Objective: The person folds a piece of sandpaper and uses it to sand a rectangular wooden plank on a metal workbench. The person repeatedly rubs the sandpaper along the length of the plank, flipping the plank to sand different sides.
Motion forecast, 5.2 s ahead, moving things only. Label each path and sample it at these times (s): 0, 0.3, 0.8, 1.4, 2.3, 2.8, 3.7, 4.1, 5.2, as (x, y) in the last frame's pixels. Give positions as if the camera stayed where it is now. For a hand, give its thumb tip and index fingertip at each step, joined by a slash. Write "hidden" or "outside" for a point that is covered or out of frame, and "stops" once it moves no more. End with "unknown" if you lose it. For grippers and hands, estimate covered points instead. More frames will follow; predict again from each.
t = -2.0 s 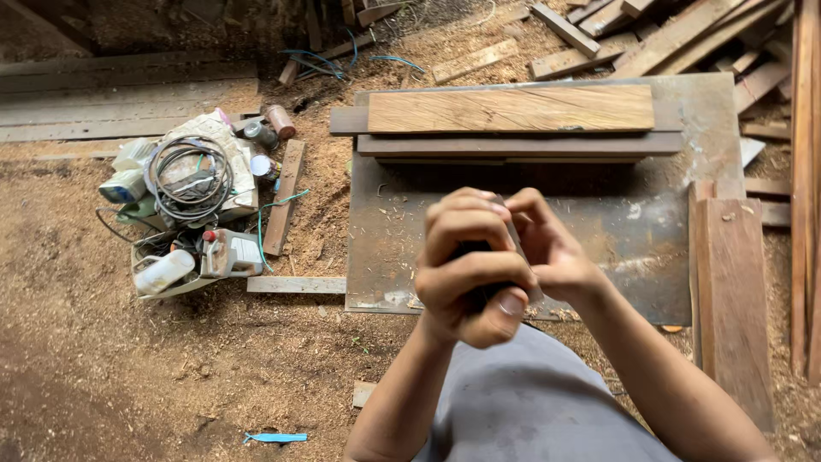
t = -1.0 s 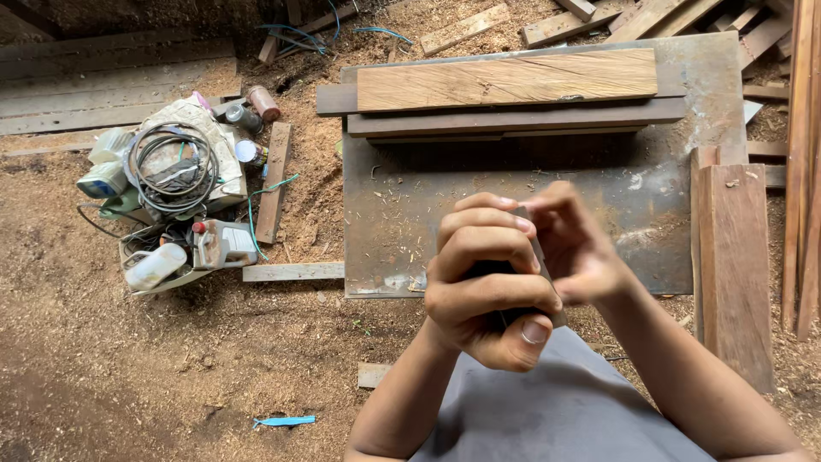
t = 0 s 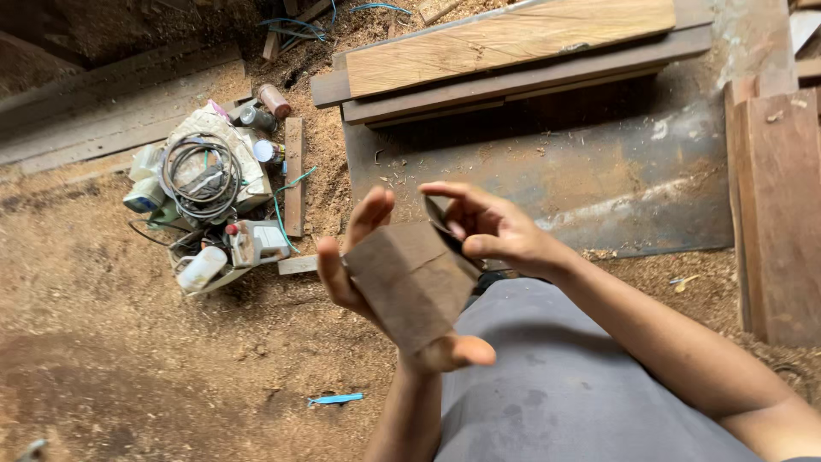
long dark brown wooden plank: (413, 280) (402, 271) (447, 247) (421, 253) (451, 244) (521, 241) (524, 235) (530, 241) (509, 224)
folded piece of dark sandpaper: (443, 225) (444, 222) (477, 224) (440, 247) (489, 237) (516, 237) (478, 234) (473, 235) (467, 223)
left hand: (490, 352)/(325, 249) (448, 292)/(346, 232) (475, 306)/(356, 204) (483, 311)/(364, 235) (438, 242)/(427, 233) (464, 243)/(466, 249) (462, 242)/(467, 245) (461, 249)/(475, 258) (435, 251)/(435, 221)
right hand: (467, 250)/(430, 191) (444, 218)/(421, 201) (484, 221)/(454, 177) (448, 298)/(414, 223) (495, 255)/(473, 219) (528, 253)/(504, 230) (482, 237)/(479, 228) (472, 243)/(474, 236) (468, 222)/(476, 224)

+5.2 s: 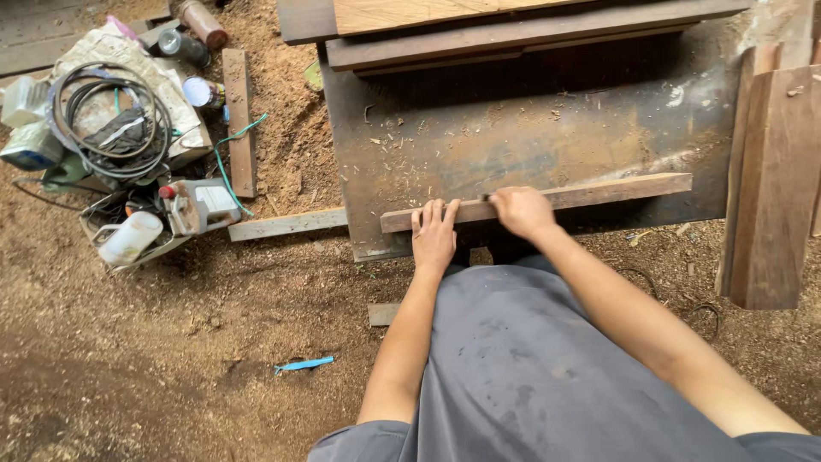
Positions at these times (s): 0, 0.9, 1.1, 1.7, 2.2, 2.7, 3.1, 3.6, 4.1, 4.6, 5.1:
long dark brown wooden plank: (539, 201) (521, 201) (522, 191) (512, 196) (518, 199) (518, 203) (517, 203) (516, 199) (525, 198) (514, 196) (519, 190)
folded piece of dark sandpaper: (488, 198) (499, 191) (491, 187) (484, 206) (461, 207) (477, 200) (472, 190) (509, 182) (601, 182) (633, 181) (614, 175)
left hand: (452, 230)/(455, 198) (452, 221)/(455, 200) (449, 212)/(457, 190) (448, 229)/(451, 180) (453, 228)/(448, 192) (452, 248)/(448, 205) (454, 254)/(447, 206) (454, 251)/(447, 202) (497, 241)/(503, 194) (540, 235)/(547, 184) (563, 233)/(573, 184)
right hand: (492, 199)/(495, 199) (501, 195)/(501, 188) (495, 194)/(495, 181) (490, 221)/(490, 206) (463, 223)/(461, 212) (470, 205)/(471, 205) (466, 196)/(467, 194) (497, 190)/(495, 191) (587, 182)/(588, 183) (613, 179)/(620, 170) (605, 179)/(602, 178)

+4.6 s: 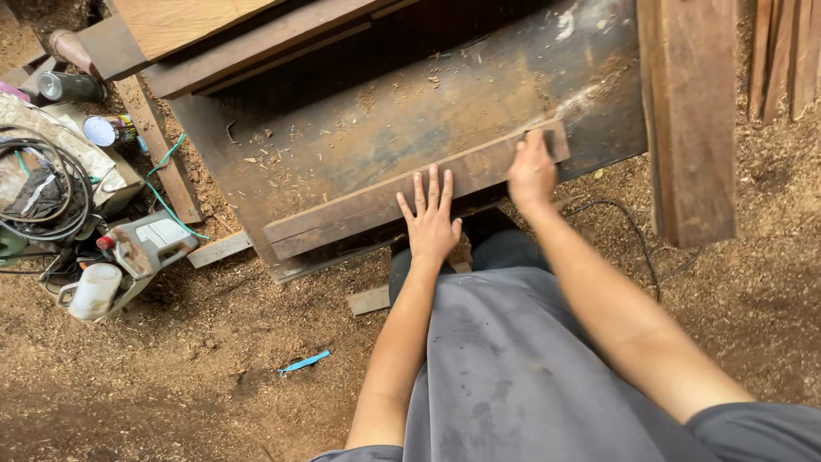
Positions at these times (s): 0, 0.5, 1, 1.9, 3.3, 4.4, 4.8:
long dark brown wooden plank: (418, 190) (421, 183) (422, 184) (420, 182) (415, 184) (388, 187) (394, 191)
folded piece of dark sandpaper: (544, 140) (521, 139) (504, 147) (519, 144) (362, 182) (347, 200) (330, 207)
left hand: (459, 222)/(447, 171) (484, 214)/(476, 162) (478, 211)/(469, 161) (476, 213)/(473, 165) (371, 250)/(333, 220) (325, 269)/(292, 235) (318, 242)/(291, 204)
right hand: (521, 144)/(529, 130) (512, 147)/(510, 145) (497, 161)/(496, 161) (512, 153)/(512, 151) (349, 193)/(352, 187) (335, 210)/(339, 203) (320, 221)/(326, 214)

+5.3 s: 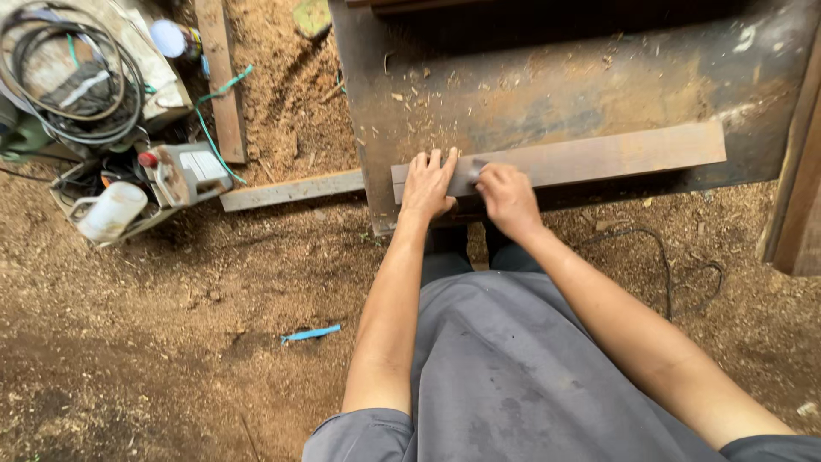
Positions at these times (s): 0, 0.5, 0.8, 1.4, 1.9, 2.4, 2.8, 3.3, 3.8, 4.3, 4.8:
long dark brown wooden plank: (561, 162) (576, 145) (573, 148) (571, 165) (567, 172) (567, 175) (567, 174) (567, 166) (576, 157) (573, 163) (572, 164)
folded piece of dark sandpaper: (477, 171) (460, 152) (459, 156) (458, 172) (480, 184) (526, 175) (512, 176) (557, 166) (627, 150) (694, 134) (695, 141)
left hand: (449, 202)/(451, 149) (449, 168)/(442, 147) (461, 191)/(442, 154) (452, 193)/(446, 175) (461, 210)/(452, 167) (471, 238)/(471, 184) (473, 234)/(471, 181) (523, 208)/(511, 156) (596, 197)/(611, 139) (597, 199)/(615, 138) (603, 198)/(618, 138)
right hand: (481, 185)/(482, 176) (472, 169)/(474, 154) (471, 173)/(471, 154) (468, 188)/(462, 161) (490, 200)/(480, 169) (538, 188)/(534, 159) (521, 190)/(517, 161) (565, 181)/(561, 149) (631, 169)/(632, 134) (688, 154)/(703, 117) (689, 161)/(702, 119)

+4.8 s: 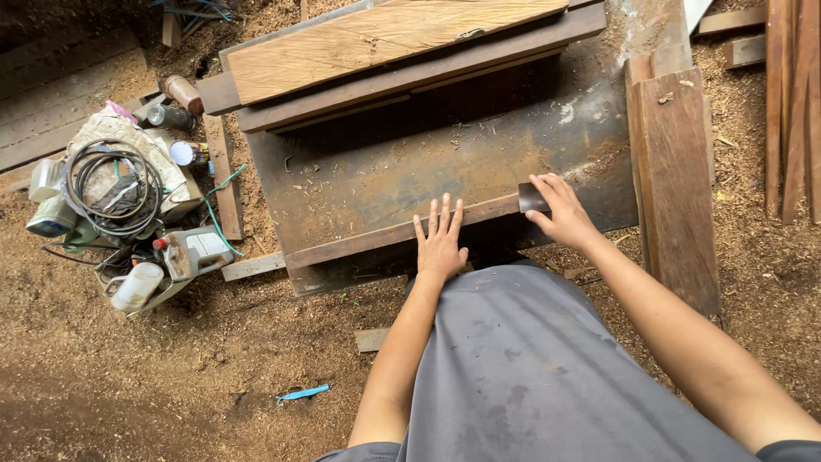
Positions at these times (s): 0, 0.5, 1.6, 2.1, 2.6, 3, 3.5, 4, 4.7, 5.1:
folded piece of dark sandpaper: (531, 198) (509, 201) (425, 222) (393, 236) (402, 232) (364, 245) (357, 243) (345, 244) (367, 242) (416, 224)
left hand: (463, 252)/(458, 201) (474, 258)/(471, 207) (398, 263)/(377, 230) (359, 280)/(351, 239) (351, 280)/(341, 239) (350, 289)/(344, 241) (342, 274)/(326, 232) (345, 268)/(330, 230) (356, 276)/(333, 237) (395, 249)/(397, 209)
right hand: (529, 215)/(533, 178) (518, 220)/(506, 181) (432, 239)/(418, 205) (397, 250)/(385, 216) (406, 248)/(397, 214) (369, 258)/(359, 223) (363, 259)/(355, 225) (350, 260)/(343, 225) (376, 256)/(364, 223) (425, 230)/(408, 201)

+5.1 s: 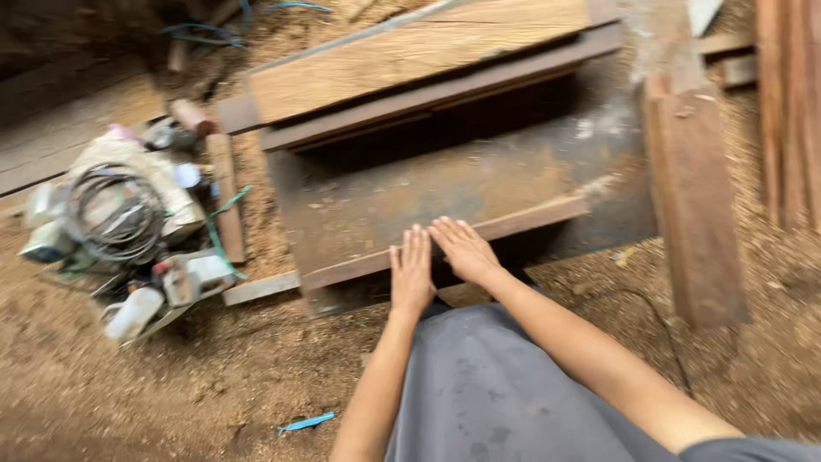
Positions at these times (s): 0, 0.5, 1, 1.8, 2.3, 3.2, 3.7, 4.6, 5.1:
long dark brown wooden plank: (445, 243) (460, 238) (452, 239) (463, 241) (458, 248) (463, 246) (477, 241) (444, 244) (464, 234)
folded piece of dark sandpaper: (439, 245) (521, 227) (530, 220) (523, 224) (523, 229) (496, 230) (458, 241) (402, 254) (401, 255)
left hand: (419, 272)/(422, 231) (490, 255)/(504, 210) (502, 269)/(509, 223) (507, 274)/(516, 228) (519, 273)/(505, 229) (502, 273)/(500, 239) (459, 282)/(455, 248) (378, 298)/(377, 257) (404, 284)/(378, 241)
right hand: (448, 252)/(431, 223) (532, 243)/(519, 209) (537, 237)/(525, 200) (535, 238)/(519, 205) (532, 243)/(515, 208) (510, 247)/(489, 218) (466, 250)/(445, 224) (404, 269)/(397, 235) (413, 267)/(399, 234)

